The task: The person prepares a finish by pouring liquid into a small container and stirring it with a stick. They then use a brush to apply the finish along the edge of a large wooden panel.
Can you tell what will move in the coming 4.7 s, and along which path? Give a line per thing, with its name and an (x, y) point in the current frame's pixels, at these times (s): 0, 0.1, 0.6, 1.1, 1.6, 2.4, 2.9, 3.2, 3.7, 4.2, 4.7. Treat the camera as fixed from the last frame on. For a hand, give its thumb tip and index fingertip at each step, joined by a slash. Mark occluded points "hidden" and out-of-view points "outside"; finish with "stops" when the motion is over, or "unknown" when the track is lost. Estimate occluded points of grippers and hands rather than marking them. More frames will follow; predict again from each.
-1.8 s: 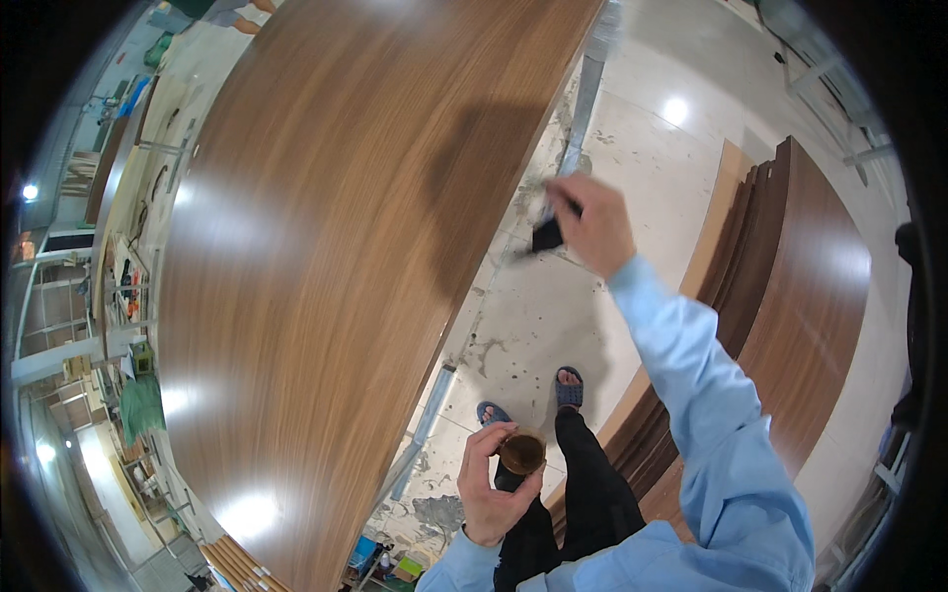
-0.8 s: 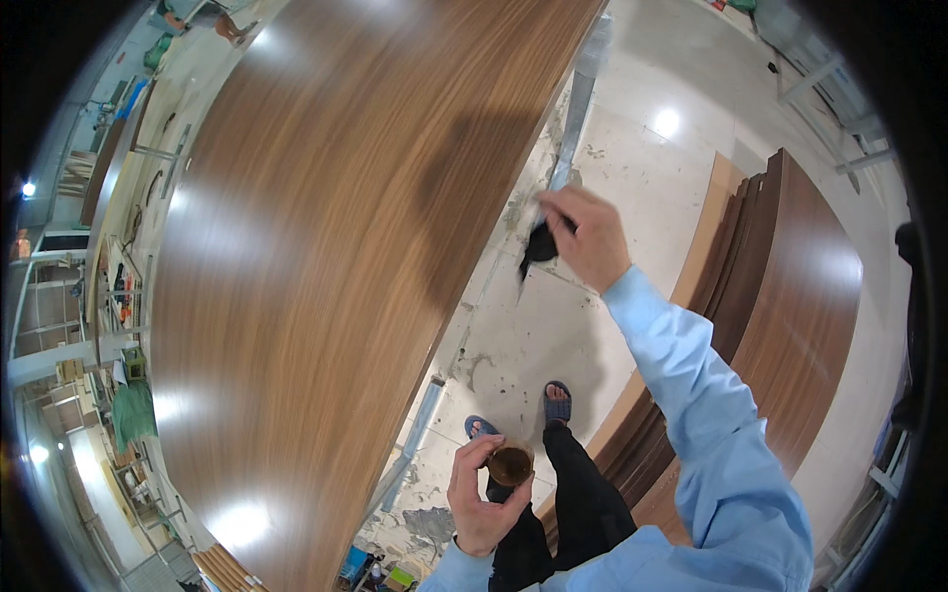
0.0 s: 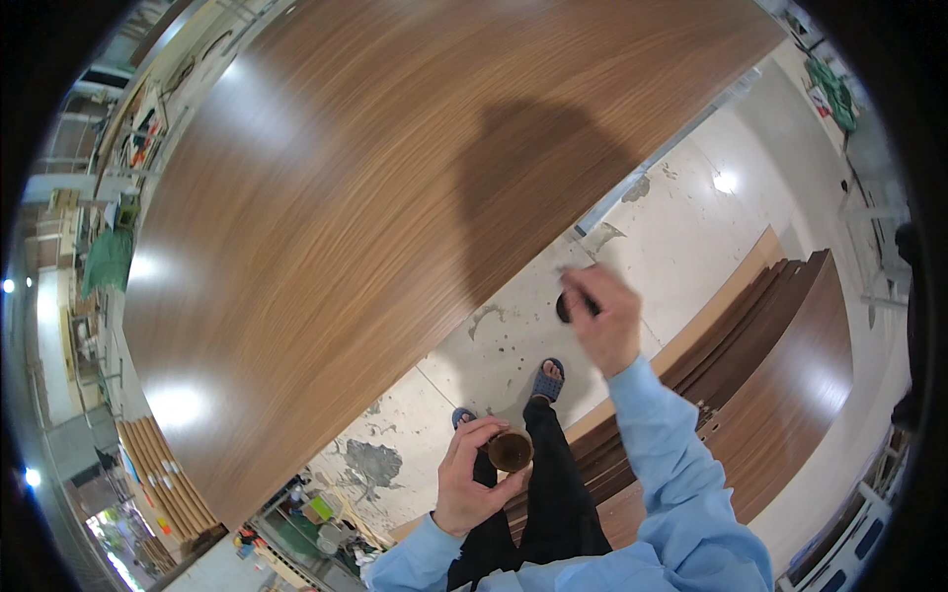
small cup of brown finish: (510, 451) (499, 458) (418, 510) (388, 541) (362, 557) (322, 572) (308, 575) (301, 577) stops
thin white brush: (564, 272) (517, 315) (450, 377) (379, 425) (321, 473) (284, 500) (263, 517) (260, 522) (261, 525) (256, 524) (249, 524)
black cloth: (570, 306) (525, 347) (437, 411) (385, 450) (341, 498) (301, 522) (275, 535) (273, 538) (273, 543) (269, 538) (260, 535)
left hand: (521, 465)/(500, 426) (510, 472)/(489, 434) (430, 521)/(406, 496) (404, 549)/(374, 529) (378, 562)/(348, 549) (334, 579)/(311, 566) (319, 580)/(298, 568) (310, 582)/(291, 570) (304, 584)/(285, 571) stops
right hand: (566, 291)/(564, 277) (528, 327)/(522, 314) (454, 390)/(449, 379) (381, 444)/(376, 436) (337, 479)/(333, 470) (294, 507)/(290, 501) (269, 521)/(267, 515) (266, 527)/(263, 522) (265, 532)/(263, 527) (263, 530)/(259, 527) (255, 529)/(250, 526)

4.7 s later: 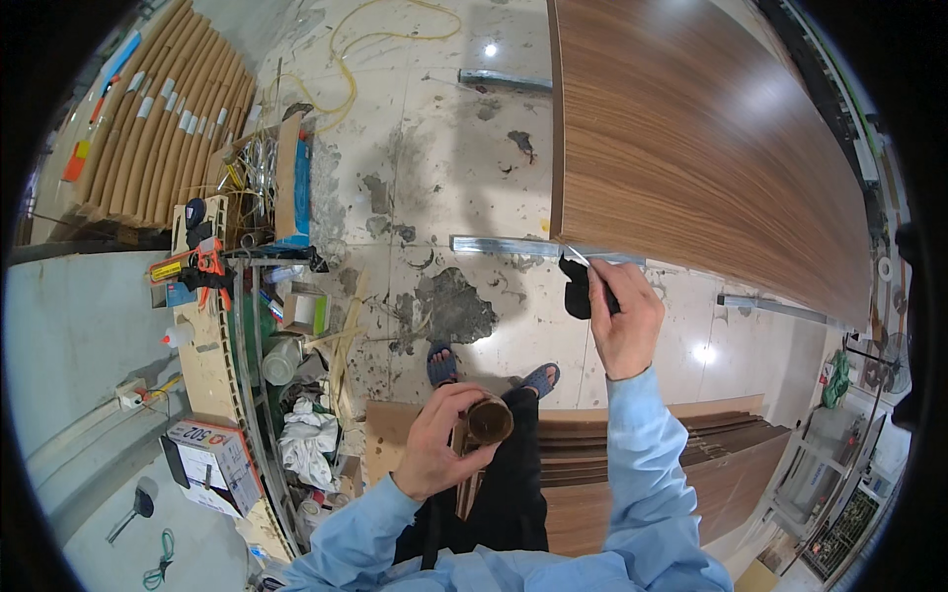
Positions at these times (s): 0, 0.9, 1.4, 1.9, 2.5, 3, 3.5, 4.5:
thin white brush: (579, 258) (577, 259) (567, 268) (590, 196) (588, 208) (592, 229) (587, 236) (565, 263)
black cloth: (581, 295) (571, 299) (553, 308) (617, 249) (607, 264) (606, 275) (601, 282) (529, 322)
right hand: (593, 276)/(594, 264) (587, 271)/(587, 265) (570, 284)/(571, 275) (610, 209)/(610, 200) (613, 228)/(611, 220) (614, 243)/(613, 235) (611, 247)/(610, 240) (560, 278)/(552, 281)

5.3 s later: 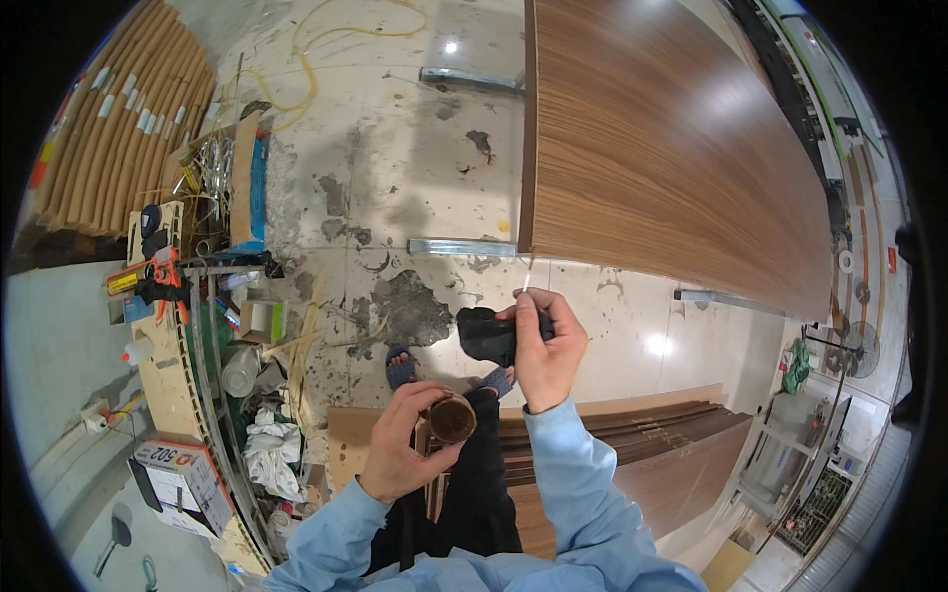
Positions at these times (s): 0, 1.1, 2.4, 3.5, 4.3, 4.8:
small cup of brown finish: (450, 420) (433, 413) (508, 425) (664, 401) (761, 348) (777, 346)
thin white brush: (526, 283) (608, 238) hidden hidden (794, 346) (793, 358)
black cloth: (487, 334) (622, 242) (638, 311) hidden (788, 351) (797, 353)
left hand: (459, 442)/(445, 396) (446, 434)/(435, 388) (508, 445)/(517, 398) (654, 416)/(675, 381) (756, 358)/(765, 339) (771, 352)/(782, 338)
right hand: (524, 298)/(518, 298) (621, 258)/(631, 251) (657, 304)/(656, 296) (777, 309)/(779, 305) (796, 349)/(793, 347) (793, 368)/(796, 361)

